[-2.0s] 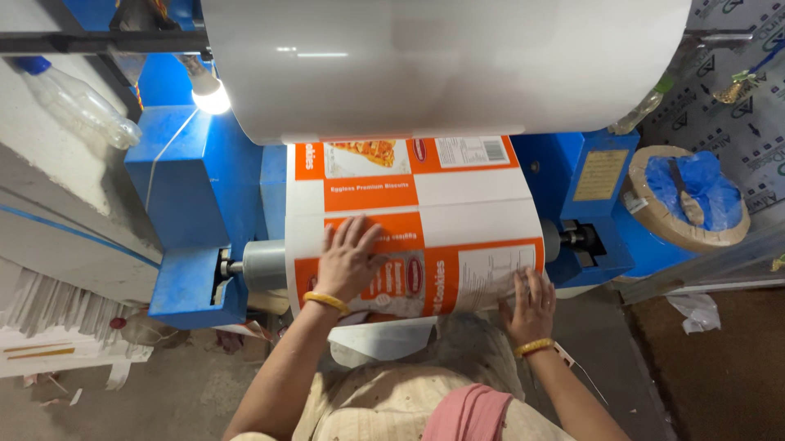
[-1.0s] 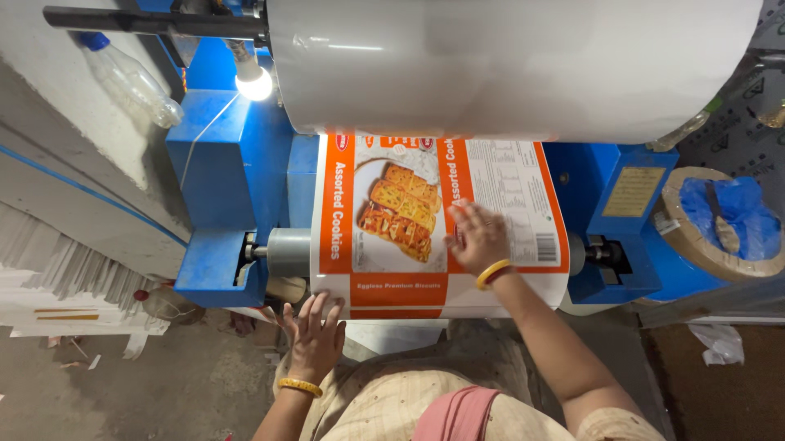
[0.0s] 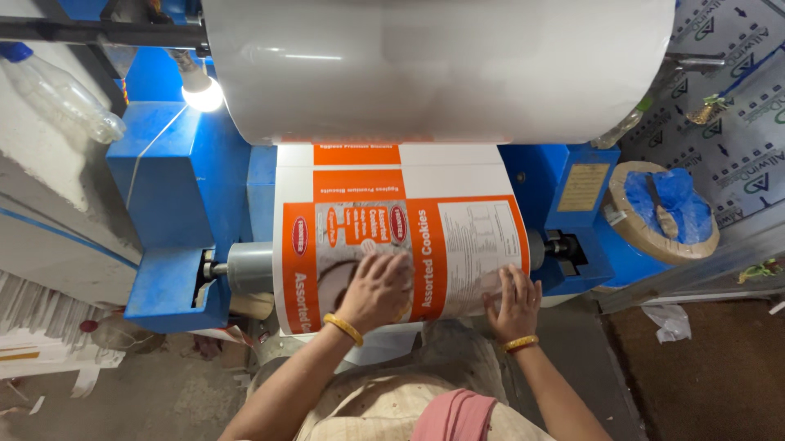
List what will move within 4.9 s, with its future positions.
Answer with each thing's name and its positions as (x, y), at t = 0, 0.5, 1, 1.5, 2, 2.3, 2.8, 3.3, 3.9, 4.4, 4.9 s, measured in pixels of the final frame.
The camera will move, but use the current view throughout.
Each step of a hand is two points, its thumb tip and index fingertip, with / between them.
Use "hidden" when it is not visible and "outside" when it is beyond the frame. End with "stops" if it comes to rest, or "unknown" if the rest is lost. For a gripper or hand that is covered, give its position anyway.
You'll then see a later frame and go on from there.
left hand: (406, 292)/(411, 271) (322, 261)/(306, 233) (317, 319)/(304, 292) (322, 331)/(314, 312) (390, 308)/(395, 280) (390, 257)/(385, 227) (317, 258)/(298, 230) (316, 317)/(300, 291) (340, 332)/(337, 308) (404, 289)/(408, 259) (313, 260)/(296, 230)
right hand: (485, 296)/(503, 270) (473, 322)/(485, 295) (381, 296)/(375, 263) (454, 235)/(467, 209) (472, 283)/(488, 255) (478, 306)/(492, 283) (465, 310)/(471, 282) (393, 274)/(391, 243) (479, 242)/(491, 218) (477, 292)/(495, 265) (474, 323)/(486, 297)

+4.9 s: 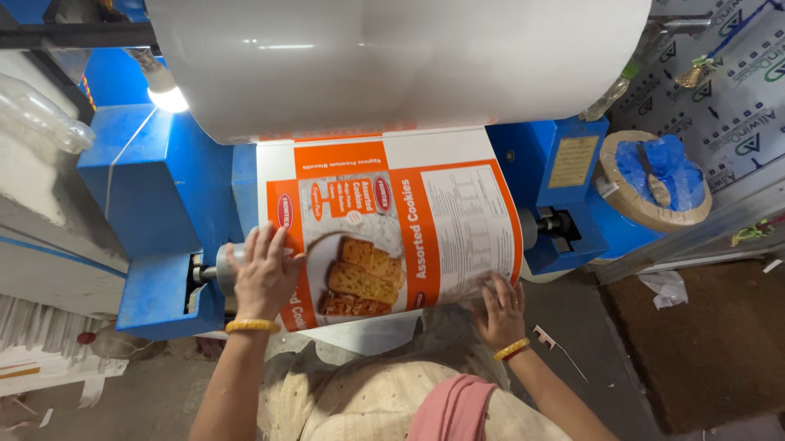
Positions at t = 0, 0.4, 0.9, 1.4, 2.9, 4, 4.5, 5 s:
left hand: (303, 257)/(283, 228) (300, 301)/(278, 278) (300, 337)/(288, 326) (370, 320)/(369, 298) (323, 336)/(310, 305) (372, 313)/(371, 282) (375, 260)/(374, 225) (306, 254)/(282, 223)
right hand: (472, 308)/(483, 281) (391, 283)/(388, 248) (416, 217)/(423, 188) (463, 238)/(475, 206) (385, 298)/(372, 270) (420, 253)/(428, 216) (435, 304)/(434, 270) (441, 340)/(433, 312)

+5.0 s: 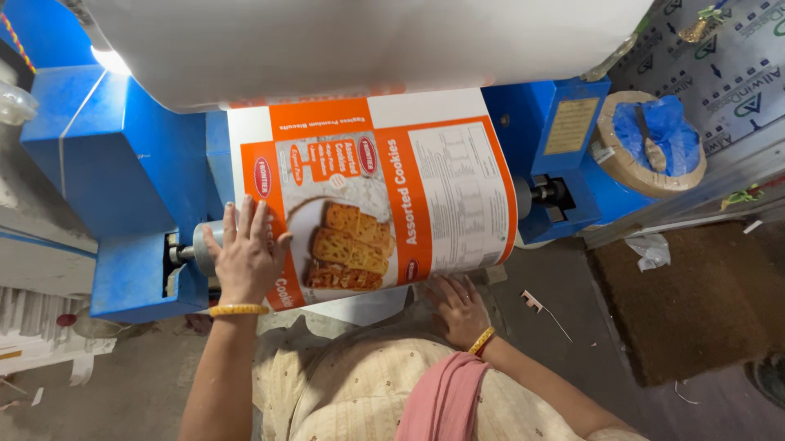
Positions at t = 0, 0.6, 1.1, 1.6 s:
left hand: (290, 232)/(263, 200) (304, 304)/(278, 274) (323, 312)/(308, 286) (375, 260)/(372, 227)
right hand: (433, 316)/(425, 288) (375, 246)/(368, 209) (395, 224)/(399, 186) (409, 280)/(404, 243)

